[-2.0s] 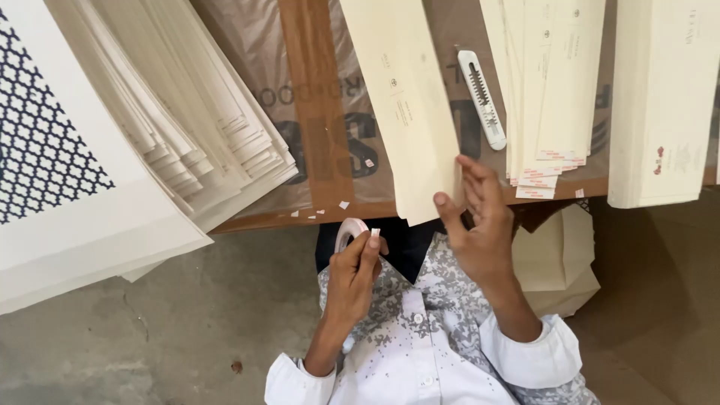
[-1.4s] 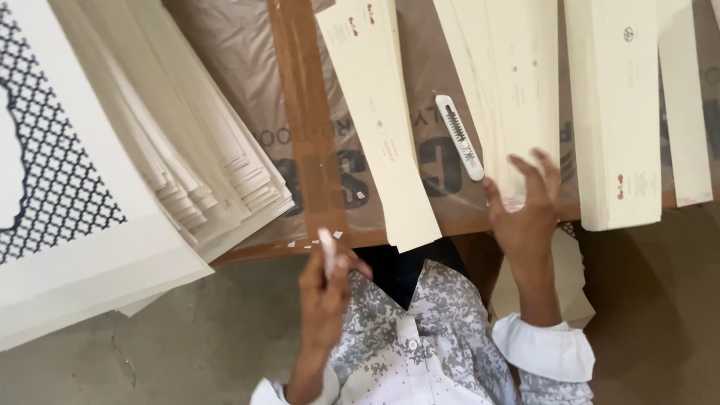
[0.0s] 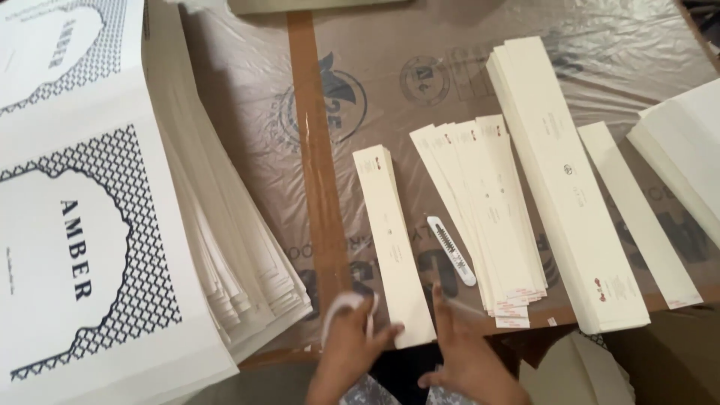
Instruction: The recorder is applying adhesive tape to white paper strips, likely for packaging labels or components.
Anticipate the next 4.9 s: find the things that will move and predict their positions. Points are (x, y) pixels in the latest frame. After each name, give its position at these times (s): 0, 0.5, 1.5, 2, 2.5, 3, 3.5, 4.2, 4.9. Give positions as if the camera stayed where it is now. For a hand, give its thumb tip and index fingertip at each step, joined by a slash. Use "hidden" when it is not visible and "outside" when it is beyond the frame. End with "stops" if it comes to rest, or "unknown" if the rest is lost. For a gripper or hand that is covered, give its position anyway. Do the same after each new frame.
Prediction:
roll of adhesive tape: (343, 315) (362, 342) (372, 362) (378, 373) (390, 383) (357, 362) (347, 352) (345, 349) (343, 347)
left hand: (398, 330)/(374, 304) (412, 347)/(401, 322) (422, 383)/(414, 352) (421, 384)/(412, 368) (418, 400)/(422, 397) (399, 363)/(397, 372) (392, 341)/(389, 359) (389, 339)/(387, 360) (388, 336)/(385, 354)
right hand: (417, 387)/(437, 279) (419, 337)/(421, 302) (417, 358)/(415, 347) (422, 367)/(429, 362) (449, 370)/(453, 369) (451, 345)/(454, 340) (439, 330)/(442, 326) (436, 328)/(438, 323) (436, 327)/(444, 327)

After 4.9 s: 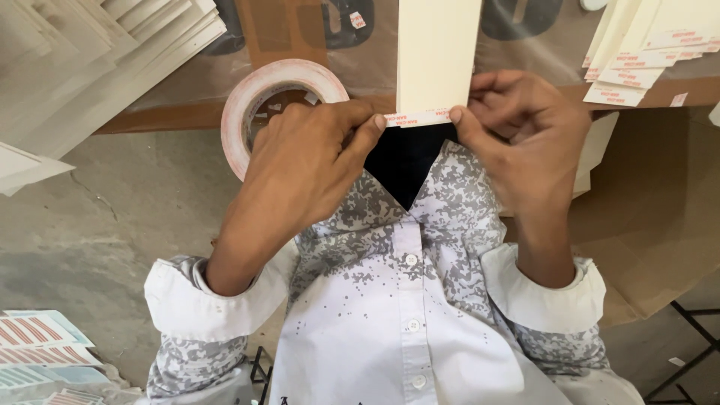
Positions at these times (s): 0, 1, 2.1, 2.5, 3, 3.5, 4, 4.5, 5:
roll of adhesive tape: (283, 118) (289, 111) (307, 142) (315, 139) (320, 141) (325, 151) (326, 146) (359, 120) (363, 127)
cream paper strip: (436, 45) (436, 45) (436, 45) outside outside outside outside outside outside
left hand: (377, 114)/(363, 141) (379, 115)/(374, 129) (369, 139)/(359, 160) (371, 137)/(368, 141) (379, 144)/(373, 161) (378, 150)/(367, 178) (366, 151)/(356, 178) (379, 156)/(388, 155) (408, 161)/(403, 166)
right hand: (463, 108)/(479, 112) (430, 140)/(414, 110) (429, 57)/outside (390, 6)/outside (394, 20)/outside (512, 32)/outside outside (490, 96)/(491, 57) (445, 159)/(451, 150)

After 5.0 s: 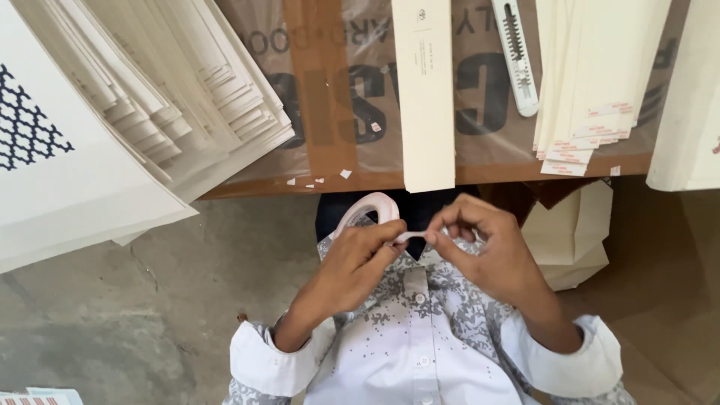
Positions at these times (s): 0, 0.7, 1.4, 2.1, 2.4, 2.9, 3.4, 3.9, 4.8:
roll of adhesive tape: (369, 218) (370, 232) hidden hidden hidden hidden hidden hidden (364, 232)
cream paper strip: (425, 54) (425, 54) (425, 54) (425, 54) (425, 54) (425, 54) (425, 54) (425, 54) (417, 35)
left hand: (400, 242)/(398, 244) (406, 248)/(407, 229) (402, 191)/(389, 224) (399, 192)/(387, 225) (399, 190)/(387, 223) (396, 189)/(384, 220) (395, 185)/(383, 216) (399, 191)/(390, 222) (366, 242)/(383, 259)
right hand: (428, 239)/(433, 233) (449, 236)/(450, 234) (455, 185)/(459, 191) (446, 183)/(452, 187) (449, 180)/(455, 180) (442, 180)/(463, 180) (441, 198)/(428, 180) (442, 200)/(404, 179) (398, 163)/(457, 106)

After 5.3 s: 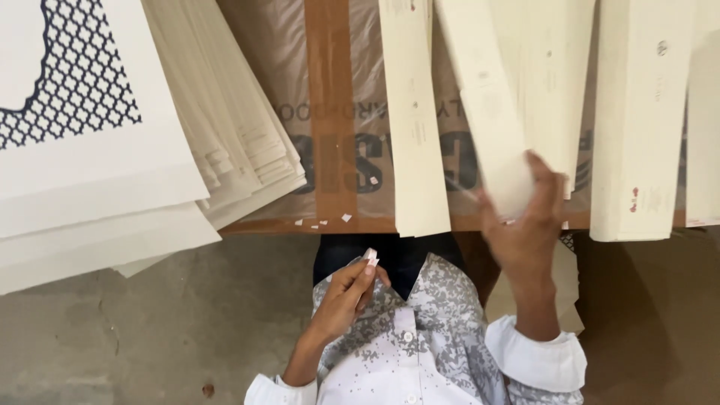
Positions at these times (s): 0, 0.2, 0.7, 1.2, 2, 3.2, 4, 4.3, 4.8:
roll of adhesive tape: (368, 260) (368, 259) (364, 227) (380, 224) (381, 228) (391, 260) hidden hidden hidden
small stack of cream paper strips: (413, 113) (413, 113) (413, 113) (416, 104) (417, 105) (423, 180) stops
cream paper strip: (486, 90) (549, 80) (537, 174) stops
cream paper strip: (413, 110) (413, 110) (413, 110) (415, 102) (417, 101) (423, 180) stops
left hand: (369, 267)/(385, 286) (366, 262)/(383, 283) (391, 233)/(393, 221) (424, 233)/(417, 209) (433, 240)/(421, 212) (430, 280)/(421, 272) (403, 219)/(378, 251) (403, 209)/(376, 241) (401, 212)/(373, 240)
right hand: (479, 195)/(527, 155) (518, 172)/(566, 138) (410, 253)/(457, 193) (419, 240)/(445, 200) (425, 238)/(443, 196) (429, 264)/(437, 261) (447, 211)/(452, 213) stops

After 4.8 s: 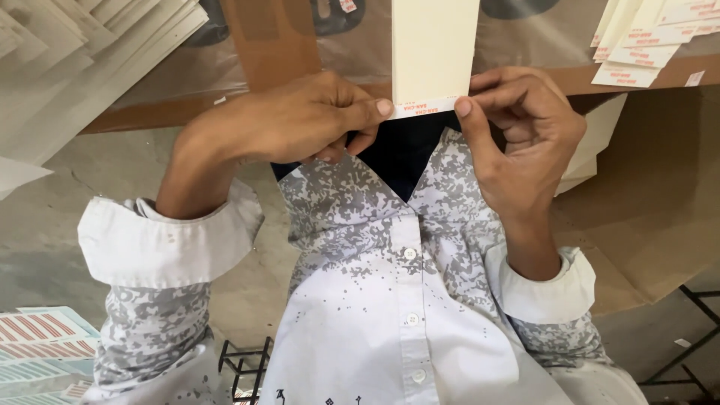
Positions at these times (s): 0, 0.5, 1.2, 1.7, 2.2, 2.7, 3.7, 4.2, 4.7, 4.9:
roll of adhesive tape: hidden hidden hidden hidden hidden (330, 145) (317, 159) (314, 158) (307, 147) (296, 129)
cream paper strip: (433, 45) (433, 45) (433, 45) (433, 45) (433, 45) (433, 45) outside hidden hidden hidden
left hand: (388, 108)/(344, 155) (389, 106)/(345, 158) (383, 102)/(342, 156) (382, 107)/(343, 157) (385, 107)/(343, 157) (375, 143)/(369, 168) (351, 148)/(359, 185) (345, 146)/(352, 189) (338, 149)/(343, 171) (368, 141)/(346, 142)
right hand: (465, 99)/(473, 110) (460, 99)/(472, 112) (476, 121)/(462, 90) (470, 132)/(453, 95) (450, 134)/(412, 108) (449, 125)/(415, 87) (395, 77)/outside (563, 22)/(588, 2) outside (660, 26)/outside

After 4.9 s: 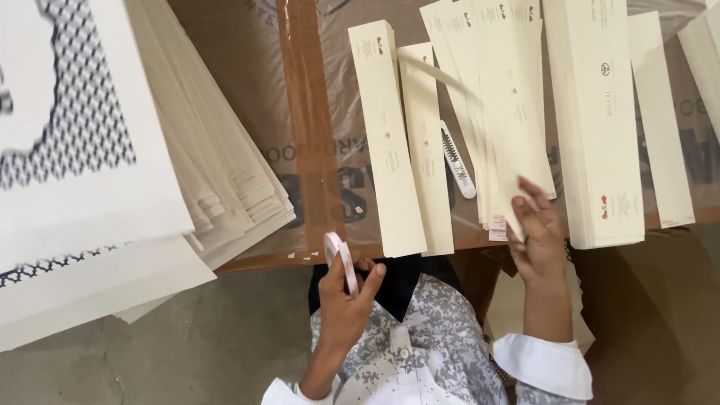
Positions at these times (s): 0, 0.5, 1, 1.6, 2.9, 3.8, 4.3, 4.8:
roll of adhesive tape: (340, 262) (353, 261) (351, 259) (348, 261) (363, 232) (365, 221) (323, 57) (353, 2)
small stack of cream paper strips: (387, 139) (387, 139) (387, 139) (387, 139) (393, 137) (397, 132) (392, 103) (389, 106)
cream paper strip: (426, 149) (426, 149) (434, 141) (485, 157) (392, 131) (395, 127) (391, 102) (389, 104)
left hand: (379, 266)/(367, 268) (383, 267)/(379, 268) (377, 264)/(376, 268) (381, 264)/(374, 266) (413, 259)/(392, 214) (401, 243)/(396, 207) (366, 70)/(329, 41) outside
right hand: (513, 203)/(505, 180) (530, 199)/(581, 184) (439, 222)/(456, 204) (467, 192)/(500, 162) (410, 202)/(423, 172) (405, 233)/(421, 186) (407, 87)/(425, 57) (379, 48)/(411, 16)

